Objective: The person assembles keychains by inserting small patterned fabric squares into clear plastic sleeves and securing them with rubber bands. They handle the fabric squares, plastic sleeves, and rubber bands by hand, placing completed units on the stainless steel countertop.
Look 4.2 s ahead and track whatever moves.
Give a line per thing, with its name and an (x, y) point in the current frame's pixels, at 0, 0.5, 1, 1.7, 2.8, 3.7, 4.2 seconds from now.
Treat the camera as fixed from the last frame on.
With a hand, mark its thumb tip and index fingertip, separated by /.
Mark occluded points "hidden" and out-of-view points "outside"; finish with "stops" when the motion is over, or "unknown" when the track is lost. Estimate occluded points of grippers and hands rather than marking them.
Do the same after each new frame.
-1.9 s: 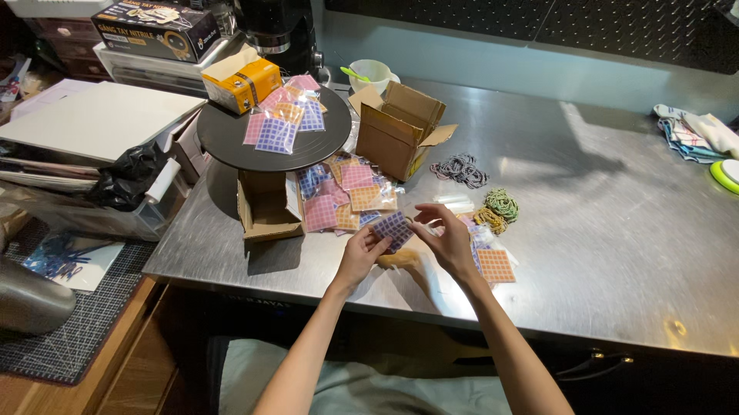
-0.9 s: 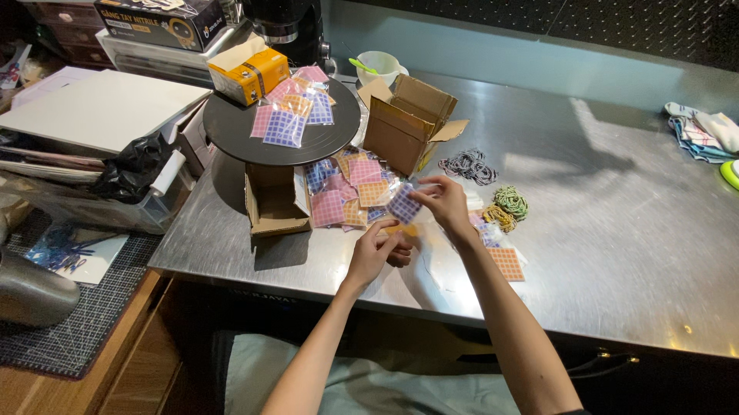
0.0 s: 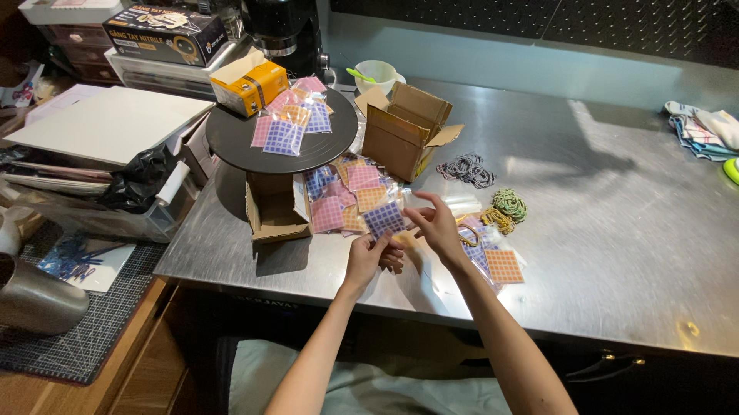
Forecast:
purple checked sleeve: (385, 219) (380, 219) (388, 227) (352, 178) stops
orange checked sleeve: (503, 266) (503, 266) (503, 266) (503, 266) (469, 231) (442, 244) (445, 240)
yellow-brown elastic band: (468, 235) (468, 235) (468, 235) (455, 222) hidden hidden (461, 228)
left hand: (392, 228)/(400, 246) (386, 227)/(394, 244) (406, 237)/(405, 250) (401, 239)/(405, 254) (400, 240)/(406, 253) (406, 244)/(398, 235) (406, 242)/(401, 237)
right hand: (404, 210)/(414, 194) (400, 231)/(403, 227) (402, 230)/(408, 214) (447, 225)/(449, 218) (461, 235)/(477, 232) (447, 246)/(449, 251) (458, 230)/(451, 226)

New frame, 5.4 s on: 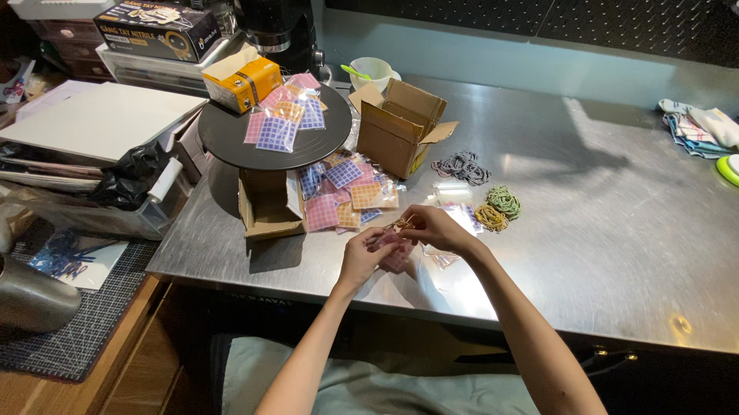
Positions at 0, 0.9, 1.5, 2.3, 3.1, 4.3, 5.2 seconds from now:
pink checked sleeve: (394, 250) (386, 247) (386, 244) (385, 246) (389, 246) (318, 174) (318, 174)
orange checked sleeve: (440, 231) (440, 231) (440, 231) (440, 231) (440, 231) (440, 231) (398, 241)
left hand: (402, 246)/(395, 230) (392, 239)/(391, 231) (399, 244)/(396, 228) (398, 245)/(394, 225) (395, 241)/(387, 214) (385, 236)/(393, 233) (400, 240)/(389, 223)
right hand: (398, 237)/(402, 229) (396, 227)/(406, 224) (399, 236)/(404, 232) (392, 229)/(393, 226) (401, 234)/(404, 227) (446, 240)/(457, 231) (388, 251)/(396, 232)

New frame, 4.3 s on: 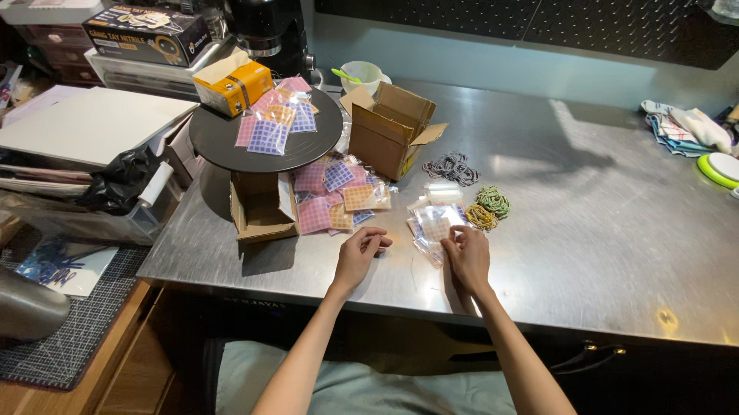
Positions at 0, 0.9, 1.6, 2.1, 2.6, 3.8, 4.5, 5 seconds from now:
orange checked sleeve: (436, 226) (389, 242) (390, 248) (392, 253) (396, 256) (389, 251) (386, 256) (353, 242)
yellow-brown elastic band: hidden hidden (480, 213) (416, 225) (423, 226) (398, 236) hidden hidden
left hand: (379, 237)/(386, 233) (393, 241)/(382, 224) (388, 238)/(386, 232) (396, 241)/(394, 239) (397, 244)/(394, 242) (390, 238)/(386, 226) (387, 234)/(388, 228) (393, 244)/(391, 263)
right hand: (439, 240)/(449, 231) (382, 252)/(389, 233) (475, 209)/(477, 211) (423, 220)/(420, 214) (424, 217)/(425, 213) (411, 231)/(409, 226) (396, 235)/(403, 222) (379, 243)/(375, 235)

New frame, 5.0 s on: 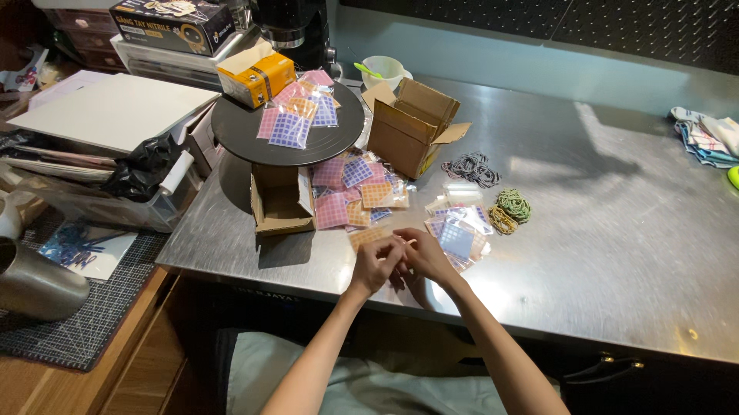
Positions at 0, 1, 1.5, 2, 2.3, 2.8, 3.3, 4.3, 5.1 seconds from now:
orange checked sleeve: (368, 240) (346, 239) stops
purple checked sleeve: (457, 240) (457, 240) (457, 240) (443, 222) (465, 226) (465, 234) (487, 235) (413, 238) (415, 244)
yellow-brown elastic band: hidden (508, 212) (492, 223) (499, 215) (494, 225) (516, 218) (494, 214) (450, 229) (433, 230)
left hand: (409, 244)/(406, 262) (408, 247)/(388, 230) (457, 243)/(433, 232) (437, 222)/(431, 224) (452, 223)/(452, 223) (458, 236)/(453, 233) (474, 237)/(468, 234) (417, 242)/(413, 238) (425, 248)/(418, 238)
right hand: (393, 241)/(389, 233) (523, 214)/(532, 207) (499, 222)/(505, 224) (518, 203)/(518, 206) (499, 209)/(495, 217) (534, 206)/(528, 217) (498, 210)/(500, 208) (461, 221)/(459, 216) (428, 235)/(429, 218)

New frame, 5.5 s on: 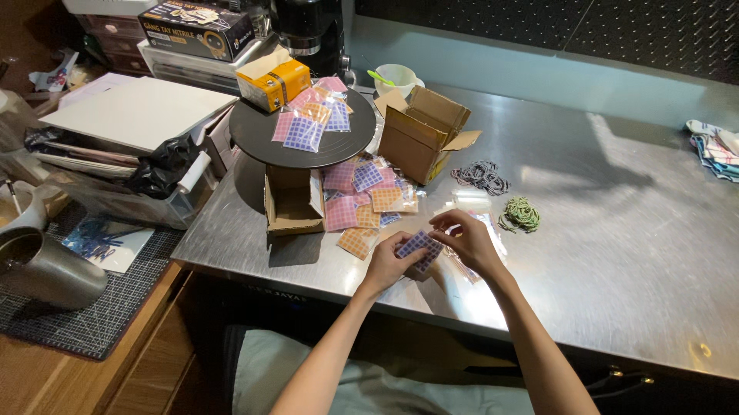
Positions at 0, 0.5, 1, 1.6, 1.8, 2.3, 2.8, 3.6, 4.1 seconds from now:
purple checked sleeve: (419, 249) (407, 249) (345, 257) (306, 281) (318, 279) (403, 250) (445, 234) (337, 183) (337, 183)
orange checked sleeve: hidden hidden (484, 279) (484, 279) (484, 279) hidden hidden hidden (477, 248)
yellow-brown elastic band: hidden hidden (460, 260) (460, 260) (460, 260) hidden hidden (460, 241) hidden
left hand: (431, 255)/(423, 243) (416, 253)/(410, 232) (361, 250)/(352, 235) (314, 277)/(309, 257) (325, 267)/(315, 254) (409, 252)/(401, 227) (406, 229)/(407, 229) (418, 245)/(413, 257) (418, 247)/(413, 257)
right hand: (429, 237)/(431, 224) (415, 236)/(412, 223) (359, 250)/(351, 230) (310, 267)/(301, 246) (341, 265)/(339, 247) (413, 239)/(416, 232) (456, 240)/(458, 239) (463, 236)/(472, 236) (502, 238)/(497, 228)

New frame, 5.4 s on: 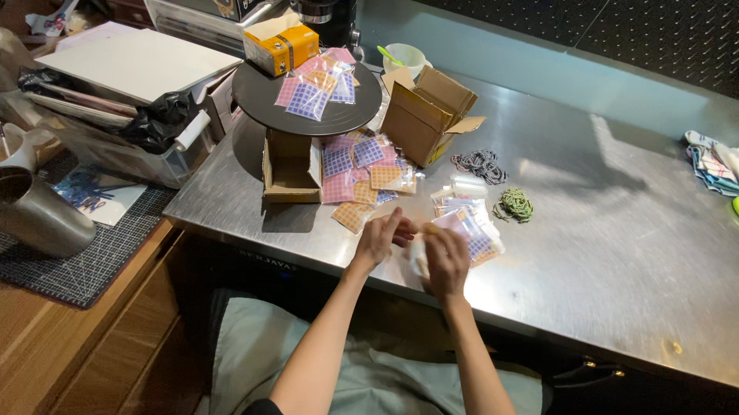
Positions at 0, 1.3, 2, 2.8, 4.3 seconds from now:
orange checked sleeve: (423, 251) (416, 238) (415, 239) (411, 232) (383, 138)
yellow-brown elastic band: (428, 228) (424, 210) (428, 216) hidden hidden
left hand: (404, 210)/(414, 233) (423, 235)/(419, 234) (430, 236)/(422, 241) (418, 235)/(425, 224) (419, 237)/(420, 225)
right hand: (417, 241)/(424, 237) (437, 210)/(428, 201) (437, 214)/(428, 207) (418, 223)/(419, 225) (444, 167)/(446, 167)

